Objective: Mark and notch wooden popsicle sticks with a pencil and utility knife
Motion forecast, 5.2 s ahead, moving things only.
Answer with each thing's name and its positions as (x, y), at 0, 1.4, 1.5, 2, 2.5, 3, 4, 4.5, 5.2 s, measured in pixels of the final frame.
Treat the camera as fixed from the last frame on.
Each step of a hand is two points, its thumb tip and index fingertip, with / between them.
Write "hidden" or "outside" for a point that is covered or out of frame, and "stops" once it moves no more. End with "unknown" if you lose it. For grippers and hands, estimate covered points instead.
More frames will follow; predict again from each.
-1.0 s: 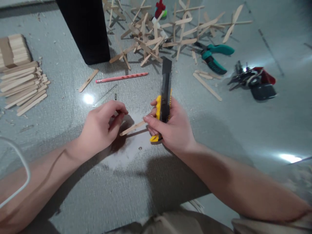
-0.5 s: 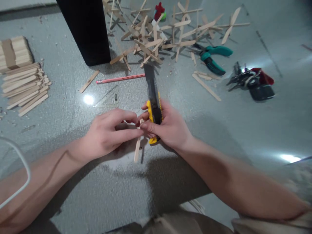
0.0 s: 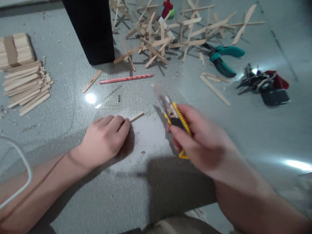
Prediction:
yellow and black utility knife: (174, 120) (148, 135) (149, 136) (148, 136) (146, 134) (145, 132) (158, 144) (182, 121) (149, 134)
left hand: (124, 128)/(125, 128) (127, 127)/(125, 137) (127, 127)/(125, 136) (125, 125)/(124, 132) (125, 124)/(122, 137) (122, 120)/(121, 131) (120, 117)/(135, 114) (122, 118)/(125, 122) (122, 123)/(119, 132)
right hand: (172, 126)/(166, 114) (161, 149)/(148, 130) (161, 150)/(149, 131) (158, 148)/(146, 131) (155, 145)/(146, 129) (153, 142)/(144, 127) (159, 146)/(144, 136) (180, 130)/(170, 115) (154, 143)/(145, 122)

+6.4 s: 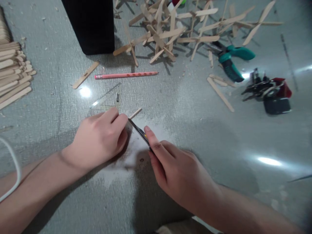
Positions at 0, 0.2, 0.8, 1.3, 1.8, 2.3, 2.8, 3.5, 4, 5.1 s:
yellow and black utility knife: (147, 138) (148, 138) (148, 138) (147, 138) (148, 138) (148, 138) (147, 137) (143, 133) (145, 133) (163, 134)
left hand: (122, 124)/(117, 131) (124, 124)/(115, 132) (118, 124)/(113, 132) (117, 124)/(112, 133) (116, 124)/(111, 132) (117, 125)/(111, 132) (115, 125)/(111, 132) (113, 125)/(112, 132) (117, 125)/(112, 133) (123, 124)/(110, 129)
right hand: (154, 152)/(144, 130) (155, 152)/(146, 130) (154, 152)/(146, 129) (154, 150)/(144, 129) (153, 152)/(145, 129) (155, 152)/(146, 129) (154, 151)/(144, 129) (153, 147)/(141, 124) (153, 147)/(143, 125) (161, 140)/(149, 118)

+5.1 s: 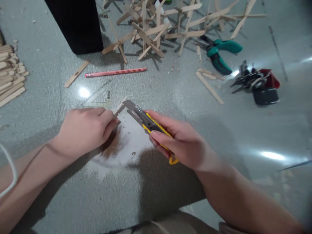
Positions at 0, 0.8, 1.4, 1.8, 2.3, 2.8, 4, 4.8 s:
yellow and black utility knife: (151, 128) (171, 155) (168, 123) (128, 98) (150, 80) (162, 74) (135, 116) (128, 117)
notched wooden popsicle stick: (115, 116) (114, 119) (114, 119) (114, 116) (115, 93) (117, 79) (107, 122) (105, 124)
left hand: (114, 120)/(103, 126) (119, 125)/(126, 117) (115, 123)/(114, 123) (112, 122)/(114, 124) (106, 120)/(102, 124) (131, 148)/(123, 118) (107, 125)/(103, 117) (102, 122)/(99, 121)
right hand: (149, 133)/(139, 113) (160, 140)/(138, 122) (150, 125)/(151, 103) (125, 110)/(113, 83) (127, 97)/(127, 71) (132, 93)/(132, 68) (121, 124)/(110, 94) (120, 123)/(113, 93)

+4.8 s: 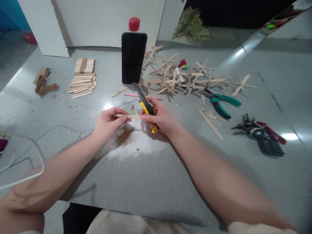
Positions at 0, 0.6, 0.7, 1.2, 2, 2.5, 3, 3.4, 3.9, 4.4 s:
yellow and black utility knife: (147, 107) (147, 107) (145, 108) (153, 111) stops
notched wooden popsicle stick: (130, 117) (136, 119) (136, 119) (135, 118) (140, 97) (123, 112) (112, 107) (116, 111) (136, 129) (142, 132)
notched wooden popsicle stick: (119, 92) (119, 92) (119, 92) (119, 92) (119, 92) (119, 92) (113, 93) (136, 98) (164, 137) (169, 144)
left hand: (129, 115)/(127, 115) (130, 123)/(131, 125) (129, 123)/(131, 125) (129, 122)/(130, 124) (121, 114)/(123, 105) (122, 110)/(124, 112) (112, 105)/(115, 101) (118, 113)/(116, 103) (139, 134)/(139, 125) (143, 138)/(142, 127)
right hand: (140, 118)/(140, 103) (144, 109)/(145, 107) (143, 111)/(144, 110) (149, 105)/(143, 109) (149, 103)/(148, 104) (135, 111)/(131, 114) (107, 95)/(108, 88) (132, 104)/(128, 100) (155, 137)/(150, 135) (156, 141)/(156, 140)

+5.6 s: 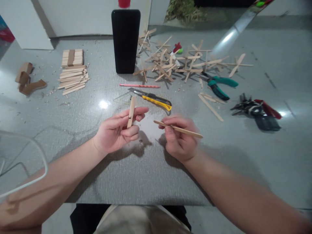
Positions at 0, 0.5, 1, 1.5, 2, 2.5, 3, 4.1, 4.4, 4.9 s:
notched wooden popsicle stick: (131, 114) (140, 115) (138, 120) (145, 124) (142, 120) (143, 120) (144, 122) (141, 118) (143, 118) (144, 120)
notched wooden popsicle stick: (178, 129) (182, 129) (171, 135) (168, 134) (163, 135) (161, 136) (164, 134) (167, 134) (164, 133) (177, 134)
left hand: (135, 119)/(145, 111) (142, 116)/(144, 121) (140, 122)/(143, 121) (149, 133)/(152, 122) (144, 128)/(144, 119) (146, 128)/(146, 122) (146, 130)/(148, 124) (141, 123)/(143, 117) (143, 124)/(144, 117) (144, 127)/(144, 123)
right hand: (165, 128)/(161, 124) (171, 126)/(161, 128) (157, 129)/(154, 128) (153, 128)/(150, 129) (151, 132)/(148, 134) (150, 131)/(147, 134) (150, 131)/(149, 135) (153, 130)/(154, 131) (151, 130)/(151, 130) (173, 128)/(161, 128)

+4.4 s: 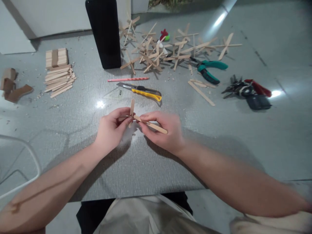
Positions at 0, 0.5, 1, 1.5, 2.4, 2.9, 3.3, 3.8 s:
notched wooden popsicle stick: (132, 112) (133, 115) (133, 124) (132, 117) (133, 114) (132, 116) (131, 117) (130, 118)
notched wooden popsicle stick: (151, 125) (160, 123) (155, 131) (162, 127) (165, 125) (163, 127) stops
left hand: (133, 119)/(133, 112) (134, 121)/(134, 117) (130, 123)/(133, 124) (129, 118)/(129, 119) (131, 123)/(129, 127) (135, 116)/(136, 121) stops
right hand: (140, 124)/(140, 123) (159, 119)/(148, 120) (138, 129)/(136, 125) (143, 123)/(140, 124) (145, 122)/(145, 121) (143, 125)/(143, 124) stops

